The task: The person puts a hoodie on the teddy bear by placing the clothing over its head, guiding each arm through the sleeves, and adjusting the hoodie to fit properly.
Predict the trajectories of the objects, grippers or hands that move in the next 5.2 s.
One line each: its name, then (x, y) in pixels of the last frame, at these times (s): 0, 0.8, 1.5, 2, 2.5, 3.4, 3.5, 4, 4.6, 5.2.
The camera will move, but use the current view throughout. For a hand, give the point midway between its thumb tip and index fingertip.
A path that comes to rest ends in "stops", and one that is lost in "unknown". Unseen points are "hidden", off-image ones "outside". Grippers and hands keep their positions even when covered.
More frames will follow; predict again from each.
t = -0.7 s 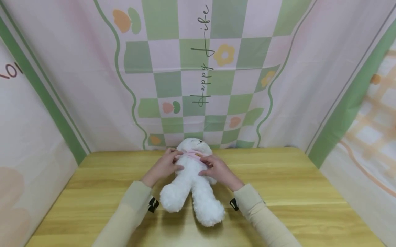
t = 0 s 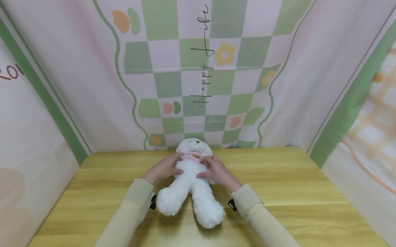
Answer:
small pink hoodie: (193, 157) (193, 161) (193, 161) (194, 161) (193, 163) (193, 165) (191, 165) (192, 167) (189, 168) (188, 168)
left hand: (191, 166) (192, 167) (188, 162) (192, 165) (205, 170) (207, 175) (206, 175) (205, 177) stops
right hand: (206, 170) (208, 172) (212, 169) (212, 168) (211, 171) (217, 175) (216, 174) (212, 177) (225, 167) (216, 173)

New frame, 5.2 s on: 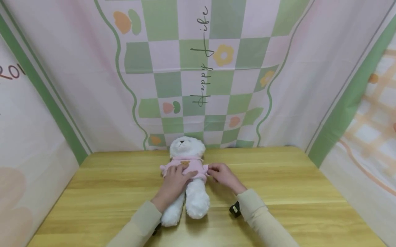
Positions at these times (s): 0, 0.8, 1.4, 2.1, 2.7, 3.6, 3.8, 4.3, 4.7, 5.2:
white teddy bear: (187, 177) (187, 177) (188, 178) (189, 178) (190, 178) (196, 177) stops
small pink hoodie: (187, 167) (188, 168) (189, 169) (191, 170) (191, 169) (193, 163) (193, 161) (190, 162) stops
left hand: (202, 176) (202, 176) (204, 180) (205, 182) (206, 180) (192, 166) stops
right hand: (216, 172) (213, 173) (218, 171) (223, 163) (222, 170) (211, 170) (213, 169) (199, 162) (203, 166) (198, 165)

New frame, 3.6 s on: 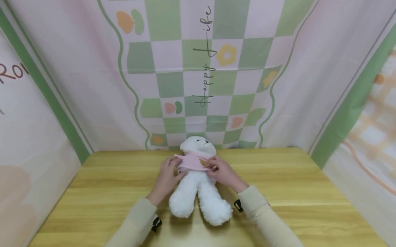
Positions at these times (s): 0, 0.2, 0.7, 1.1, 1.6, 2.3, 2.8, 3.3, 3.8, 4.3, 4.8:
left hand: (194, 166) (195, 164) (196, 165) (194, 164) (193, 166) (190, 164) (192, 168) (186, 161) (189, 165) (182, 160) (185, 158)
right hand: (213, 170) (215, 169) (201, 162) (205, 166) (199, 166) (201, 166) (202, 165) (206, 170) (204, 169) (205, 172) (204, 166)

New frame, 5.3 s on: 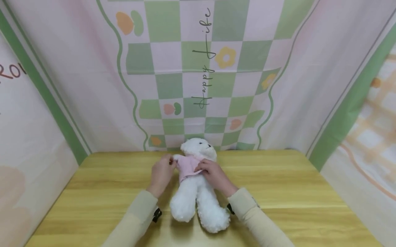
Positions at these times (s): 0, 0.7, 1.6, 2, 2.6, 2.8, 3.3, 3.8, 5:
white teddy bear: (197, 180) (190, 175) (193, 179) (193, 179) (191, 177) (190, 177) (193, 178) (193, 177) (196, 175)
left hand: (183, 163) (173, 164) (196, 174) (193, 176) (196, 176) (198, 174) (204, 178) (203, 180) (184, 167)
right hand: (205, 171) (218, 161) (217, 164) (219, 159) (217, 167) (217, 165) (223, 159) (224, 161) (225, 163)

